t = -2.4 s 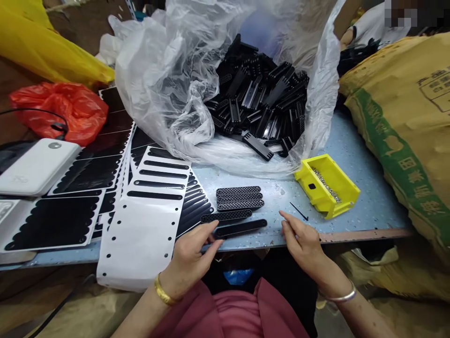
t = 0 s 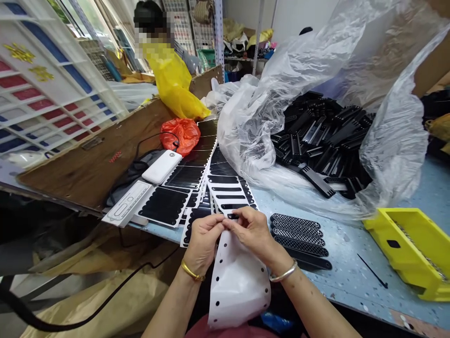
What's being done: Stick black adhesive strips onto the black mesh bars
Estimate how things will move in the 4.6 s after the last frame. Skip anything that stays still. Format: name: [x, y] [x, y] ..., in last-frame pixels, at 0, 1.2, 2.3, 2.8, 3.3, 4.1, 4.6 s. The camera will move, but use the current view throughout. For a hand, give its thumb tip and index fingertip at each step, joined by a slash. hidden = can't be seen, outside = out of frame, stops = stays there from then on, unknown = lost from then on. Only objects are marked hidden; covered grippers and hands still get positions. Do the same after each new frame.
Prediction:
white sticker backing sheet: [237, 253] [228, 219] stops
black adhesive strip: [238, 216] [312, 251] [312, 240] [301, 244] stops
left hand: [229, 222]/[230, 221] [287, 238]/[284, 242] [273, 230]/[273, 239] [274, 237]/[279, 237] [272, 234]/[278, 235] [259, 250]/[281, 233] [259, 250]/[280, 236]
right hand: [225, 219]/[229, 215] [342, 262]/[334, 250] [348, 248]/[351, 257] [329, 245]/[334, 255] [324, 243]/[331, 253] [326, 243]/[331, 253] [332, 246]/[339, 253]

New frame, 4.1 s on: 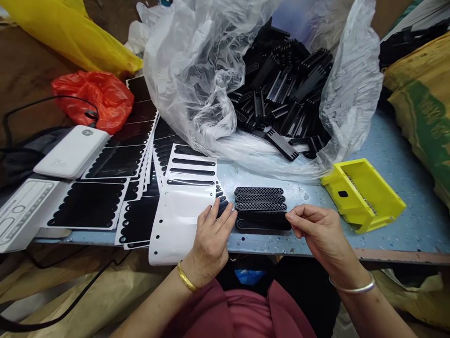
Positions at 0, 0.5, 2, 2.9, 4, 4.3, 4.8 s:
left hand: [220, 233]/[241, 211] [220, 233]/[241, 214] [229, 221]/[237, 215] [240, 218]/[241, 212] [244, 212]/[241, 217] [241, 212]/[240, 219] [240, 212]/[239, 220]

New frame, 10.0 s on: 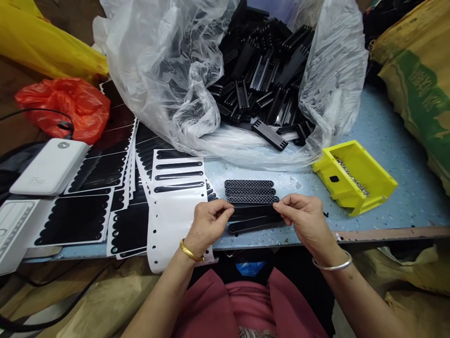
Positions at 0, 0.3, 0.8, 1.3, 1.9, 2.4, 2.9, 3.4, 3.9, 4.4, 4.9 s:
left hand: [232, 209]/[235, 212] [232, 209]/[235, 211] [232, 209]/[235, 211] [232, 209]/[234, 211] [233, 209]/[235, 211] [233, 208]/[235, 210] [233, 208]/[235, 211] [233, 209]/[235, 211] [233, 208]/[235, 211] [232, 209]/[235, 210] [232, 209]/[239, 200]
right hand: [273, 203]/[280, 212] [272, 204]/[279, 211] [279, 206]/[279, 211] [277, 205]/[281, 203] [277, 204]/[280, 210] [277, 204]/[279, 210] [278, 204]/[280, 210] [275, 203]/[279, 204] [280, 198]/[283, 211] [265, 201]/[281, 211] [289, 197]/[285, 205]

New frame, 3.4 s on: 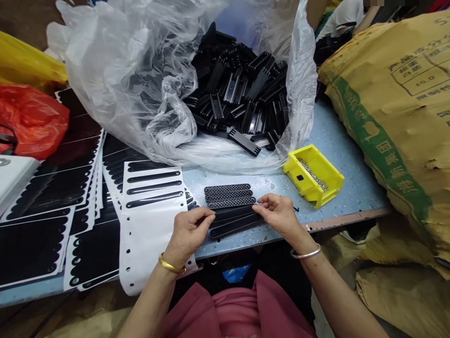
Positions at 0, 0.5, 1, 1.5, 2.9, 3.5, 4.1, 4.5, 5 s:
white sticker backing sheet: [154, 224] [154, 224] [154, 224] [154, 224] [154, 224] [154, 224] [166, 223] [167, 242] [170, 271]
black adhesive strip: [155, 199] [155, 199] [155, 199] [155, 199] [155, 199] [155, 199] [170, 205] [180, 222] [181, 224]
left hand: [214, 216]/[216, 218] [214, 215]/[216, 218] [213, 215]/[216, 216] [212, 215]/[218, 205] [218, 209]/[209, 222] [131, 231]/[120, 211] [151, 274]/[158, 252] [159, 301]/[171, 276] [120, 261]/[140, 252]
right hand: [253, 205]/[257, 206] [257, 200]/[261, 212] [244, 204]/[259, 212] [264, 198]/[262, 206] [255, 206]/[257, 216] [276, 209]/[272, 207] [235, 224]/[227, 223] [171, 258]/[171, 238] [192, 260]/[192, 244]

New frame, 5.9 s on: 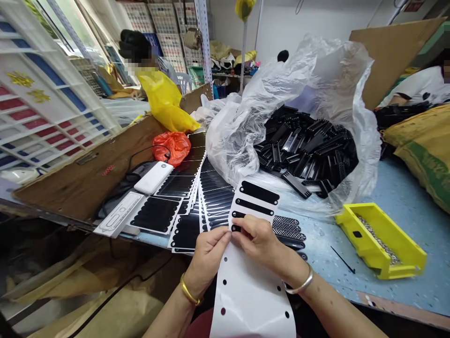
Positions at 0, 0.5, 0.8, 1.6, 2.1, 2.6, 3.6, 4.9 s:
white sticker backing sheet: [252, 258] [219, 224] [210, 213] [219, 212] stops
black adhesive strip: [250, 219] [290, 216] [318, 243] [295, 227] [290, 229] [297, 229] [282, 231] [282, 231]
right hand: [236, 229]/[229, 225] [287, 214]/[292, 219] [339, 233]/[343, 233] [326, 229]/[325, 230] [316, 229]/[314, 228] [321, 230]/[323, 236] [302, 229]/[307, 236] [300, 229]/[305, 234]

